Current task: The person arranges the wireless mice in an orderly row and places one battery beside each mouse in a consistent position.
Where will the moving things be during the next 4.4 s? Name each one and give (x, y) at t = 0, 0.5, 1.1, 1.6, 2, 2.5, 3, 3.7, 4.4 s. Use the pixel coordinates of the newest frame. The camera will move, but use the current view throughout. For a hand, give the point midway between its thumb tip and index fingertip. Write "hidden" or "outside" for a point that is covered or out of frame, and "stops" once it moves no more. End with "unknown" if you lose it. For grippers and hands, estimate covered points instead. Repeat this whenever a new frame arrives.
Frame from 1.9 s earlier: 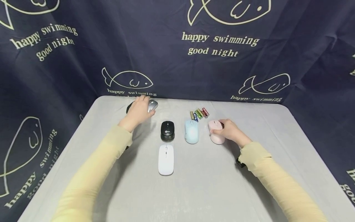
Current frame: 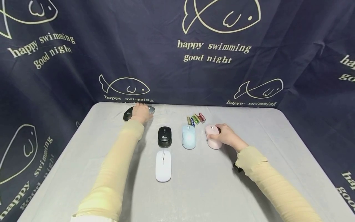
silver wireless mouse: (146, 113) (146, 114) (146, 113) (147, 111) (147, 111) (150, 112) (156, 116) (165, 128) (173, 141)
left hand: (151, 112) (152, 112) (152, 112) (153, 108) (151, 106) (155, 108) (161, 112) (170, 123) (180, 135)

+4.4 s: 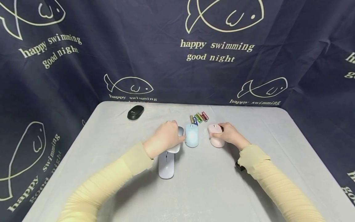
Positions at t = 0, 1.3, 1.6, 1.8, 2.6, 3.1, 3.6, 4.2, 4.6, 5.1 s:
silver wireless mouse: (176, 139) (191, 160) (191, 162) (192, 163) (191, 164) (191, 164) (191, 164) (192, 164) (192, 164) (195, 164)
left hand: (183, 133) (199, 153) (200, 156) (200, 158) (200, 158) (199, 161) (197, 168) (197, 169) (198, 169) (201, 168)

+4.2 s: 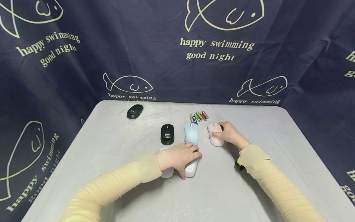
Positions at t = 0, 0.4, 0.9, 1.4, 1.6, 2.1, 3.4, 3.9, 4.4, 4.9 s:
left hand: (197, 168) (197, 168) (201, 167) (203, 169) (203, 169) (203, 169) (189, 147) (179, 134) (169, 124) (158, 116)

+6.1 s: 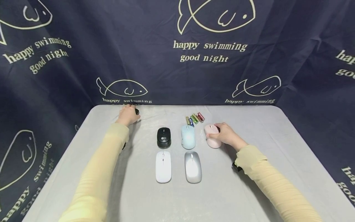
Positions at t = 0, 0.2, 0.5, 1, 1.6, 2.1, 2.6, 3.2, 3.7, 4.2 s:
matte black oval mouse: (131, 114) (132, 114) (132, 114) (132, 114) (132, 114) (132, 115) (131, 114) (135, 115) (140, 118) (146, 120)
left hand: (139, 111) (138, 112) (138, 112) (138, 112) (137, 112) (137, 112) (138, 111) (141, 111) (146, 115) (152, 118)

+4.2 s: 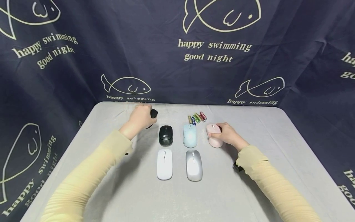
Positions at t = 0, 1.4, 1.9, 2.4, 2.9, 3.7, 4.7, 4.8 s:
matte black oval mouse: (149, 118) (177, 127) (191, 134) (200, 142) (202, 148) (213, 158) (217, 161) (217, 162)
left hand: (155, 116) (185, 125) (199, 131) (208, 141) (210, 146) (220, 157) (224, 159) (224, 160)

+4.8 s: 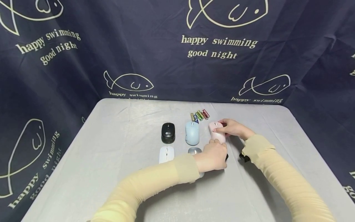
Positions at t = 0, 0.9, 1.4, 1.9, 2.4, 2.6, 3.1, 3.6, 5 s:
matte black oval mouse: (220, 160) (221, 162) (221, 162) (221, 163) (220, 163) (220, 163) (223, 160) (226, 160) (227, 166)
left hand: (227, 159) (228, 163) (229, 172) (222, 170) (222, 169) (222, 169) (228, 163) (231, 163) (232, 169)

